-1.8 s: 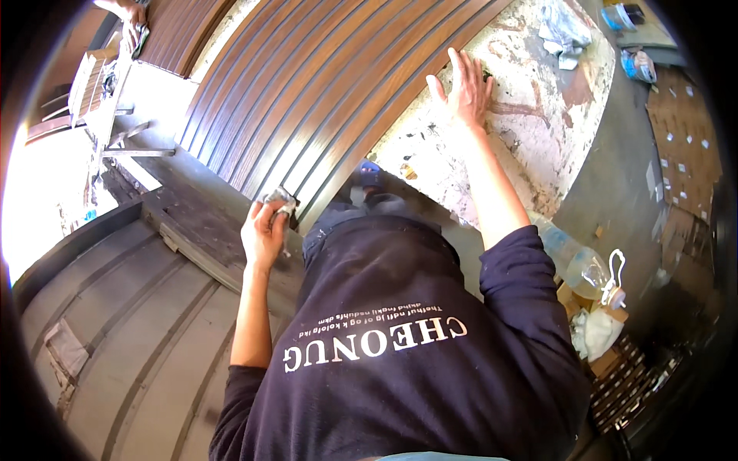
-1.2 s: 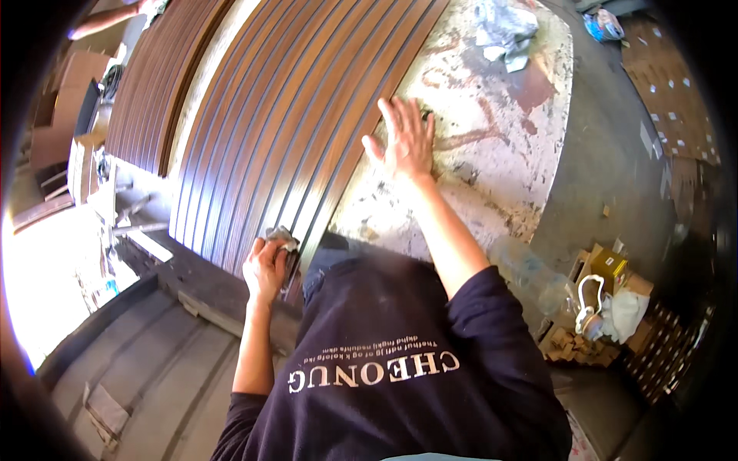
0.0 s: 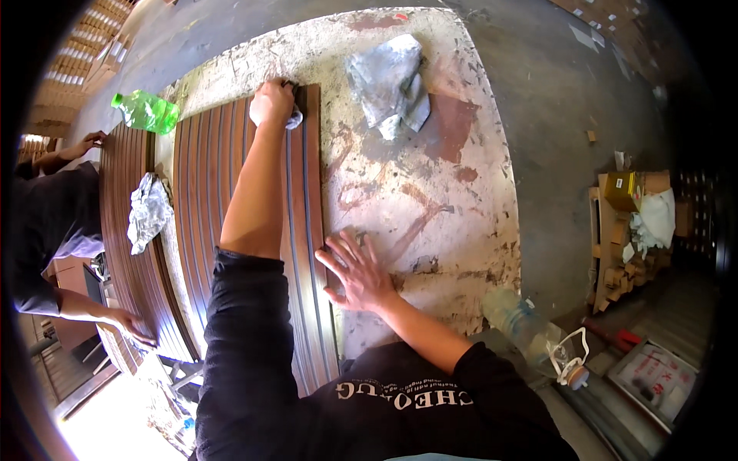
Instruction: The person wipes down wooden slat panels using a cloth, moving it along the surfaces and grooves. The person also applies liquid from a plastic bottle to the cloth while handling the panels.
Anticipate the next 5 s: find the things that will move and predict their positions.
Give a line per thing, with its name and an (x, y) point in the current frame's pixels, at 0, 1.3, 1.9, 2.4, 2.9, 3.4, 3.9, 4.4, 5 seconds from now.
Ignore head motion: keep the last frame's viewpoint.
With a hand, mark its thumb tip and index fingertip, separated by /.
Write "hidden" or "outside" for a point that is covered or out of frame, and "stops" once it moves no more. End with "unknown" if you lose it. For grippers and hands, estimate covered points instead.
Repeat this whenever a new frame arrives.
small grey wiping cloth: (283, 106) (349, 413) (323, 403) (337, 413) (325, 402) (281, 404) (286, 412) (281, 400) (269, 401)
brown wooden slat panel: (254, 219) (254, 219) (295, 264) (280, 279) (264, 263) (262, 270) (253, 302) stops
left hand: (289, 84)/(284, 82) (345, 413)/(334, 411) (318, 403)/(308, 398) (332, 413)/(323, 410) (317, 400)/(313, 396) (271, 401)/(276, 396) (265, 403)/(273, 399) (255, 387)/(261, 383) (256, 398)/(257, 391)
right hand: (327, 290)/(322, 250) (376, 346)/(381, 346) (342, 363)/(346, 354) (345, 379)/(348, 373) (340, 363)/(343, 345) (343, 364)/(344, 353) (311, 380)/(307, 370) (278, 396)/(272, 380) (277, 394)/(277, 382)

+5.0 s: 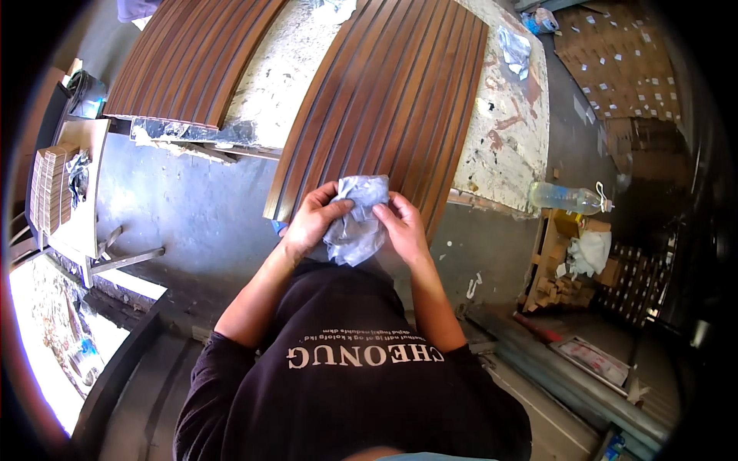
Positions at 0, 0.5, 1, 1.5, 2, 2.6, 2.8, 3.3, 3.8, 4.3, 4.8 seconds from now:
small grey wiping cloth: (356, 219) (290, 193) (252, 209) (290, 191) (362, 152) (373, 167) (366, 165) (369, 162) (399, 130) (376, 127) (324, 111)
clear plastic bottle with white handle: (567, 198) (567, 198) (562, 194) (553, 198) (487, 197) (431, 190) (429, 187) (430, 180) (456, 163) (519, 151) (545, 152)
left hand: (351, 203)/(356, 195) (284, 182)/(288, 163) (241, 198)/(240, 184) (268, 182)/(281, 171) (350, 133)/(353, 122) (366, 153)/(374, 142) (359, 150)/(368, 139) (358, 147)/(367, 134) (388, 113)/(401, 103) (357, 107)/(369, 104) (317, 93)/(313, 86)
right hand: (373, 209)/(374, 195) (579, 198)/(590, 205) (587, 178)/(602, 210) (563, 190)/(580, 198) (479, 211)/(497, 165) (432, 205)/(432, 168) (434, 205)/(432, 171) (434, 199)/(432, 163) (452, 181)/(453, 139) (510, 151)/(532, 127) (531, 147)/(553, 163)

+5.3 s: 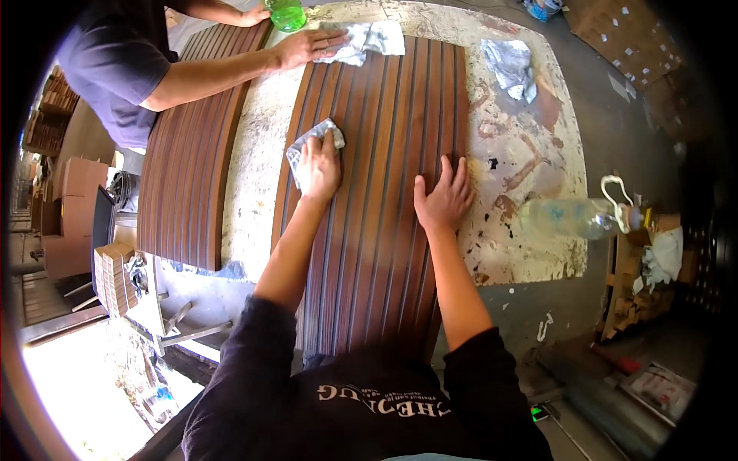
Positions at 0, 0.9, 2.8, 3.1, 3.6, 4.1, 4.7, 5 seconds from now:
small grey wiping cloth: (314, 148) (316, 132) (333, 104) (326, 79) (333, 70) (299, 314) (298, 331) (290, 332)
left hand: (330, 153)/(328, 133) (336, 132)/(339, 123) (340, 113)/(340, 108) (334, 81)/(332, 78) (337, 72)/(335, 69) (310, 326)/(310, 313) (295, 325)/(295, 318) (285, 326)/(289, 322)
right hand: (421, 181)/(448, 160) (425, 187)/(450, 165) (424, 183)/(449, 160) (416, 185)/(442, 160) (417, 185)/(442, 161) (422, 177)/(439, 157) (341, 179)/(346, 176) (363, 159)/(365, 155)

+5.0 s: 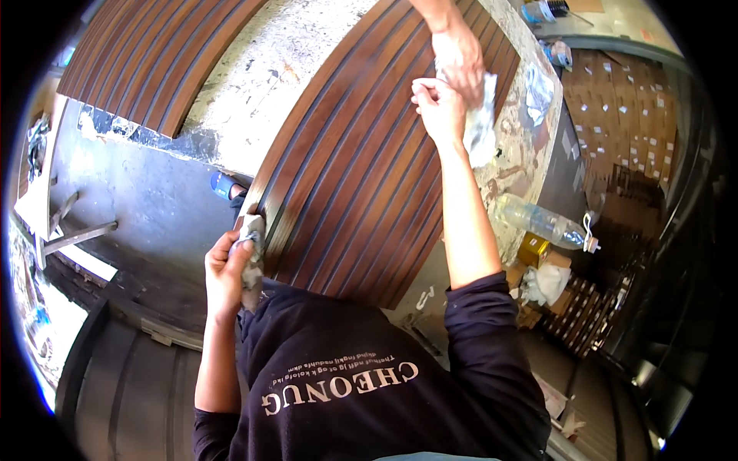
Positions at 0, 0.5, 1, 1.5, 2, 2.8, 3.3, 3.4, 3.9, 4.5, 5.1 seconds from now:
small grey wiping cloth: (251, 254) (223, 224) (325, 93) (359, 48) (314, 185) (396, 103) (384, 160) (348, 103) (332, 95) (299, 160) (354, 282)
left hand: (247, 244)/(251, 239) (229, 230)/(221, 222) (329, 114)/(330, 103) (361, 59)/(362, 51) (309, 201)/(324, 185) (397, 117)/(405, 102) (385, 172)/(397, 163) (341, 122)/(352, 113) (333, 115)/(326, 115) (303, 175)/(299, 172) (370, 297)/(370, 291)
right hand: (415, 87)/(414, 84) (441, 159)/(447, 172) (438, 154)/(445, 167) (434, 157)/(440, 167) (433, 156)/(437, 165) (433, 155)/(438, 164) (433, 157)/(437, 164) (431, 156)/(435, 164) (436, 157)/(441, 167) (440, 152)/(446, 162) (440, 150)/(445, 160)

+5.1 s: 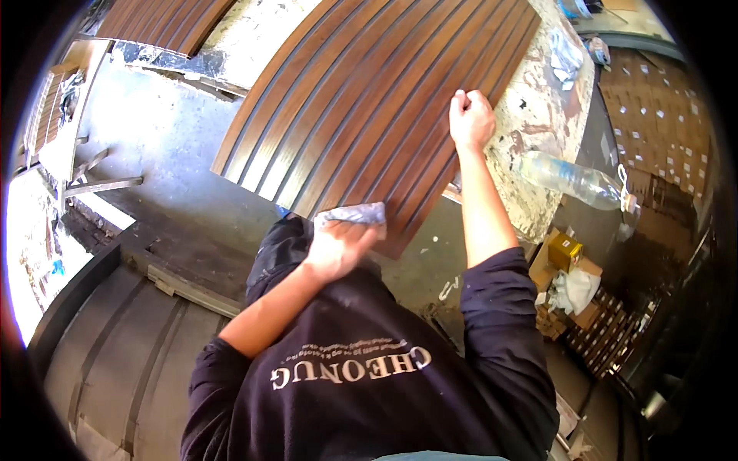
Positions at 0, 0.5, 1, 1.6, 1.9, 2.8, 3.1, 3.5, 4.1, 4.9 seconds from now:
small grey wiping cloth: (352, 219) (364, 220) (332, 132) (294, 138) (324, 95) (327, 45) (256, 104) (327, 12) (358, 44) (361, 154)
left hand: (368, 240)/(369, 232) (367, 244)/(373, 231) (340, 136)/(337, 120) (303, 155)/(298, 142) (338, 112)/(335, 101) (334, 64)/(331, 48) (260, 107)/(251, 96) (328, 23)/(322, 10) (358, 60)/(356, 49) (380, 178)/(381, 160)
right hand: (459, 94)/(465, 106) (449, 93)/(451, 104) (418, 89)/(424, 89) (441, 88)/(448, 97) (442, 85)/(452, 91) (442, 82)/(452, 92) (425, 83)/(427, 86) (412, 80)/(416, 85) (434, 81)/(441, 88) (447, 84)/(456, 90)

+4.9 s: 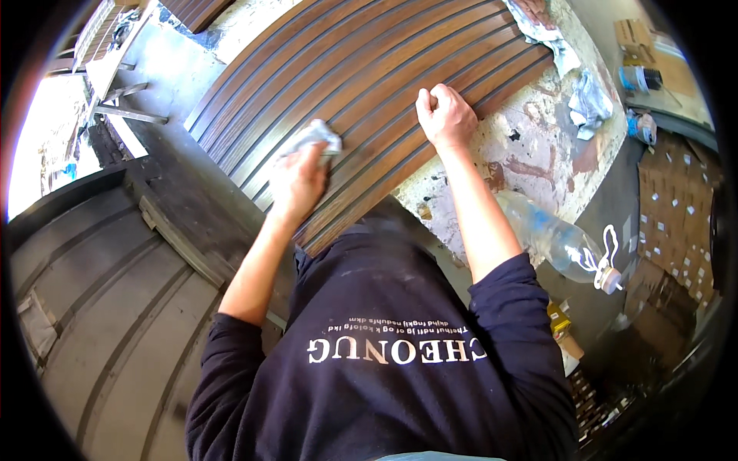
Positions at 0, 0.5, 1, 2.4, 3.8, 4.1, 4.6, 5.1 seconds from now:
small grey wiping cloth: (311, 143) (371, 96) hidden hidden (373, 79) (362, 83) (346, 90) (293, 163)
left hand: (325, 171)/(329, 154) (371, 109)/(373, 94) unknown
right hand: (424, 92)/(435, 101) (413, 98)/(420, 104) (405, 231)/(407, 236) (408, 229)/(412, 234) (404, 191)/(416, 197) (396, 200)/(409, 203) (401, 205)/(409, 212) (434, 188)/(441, 192)

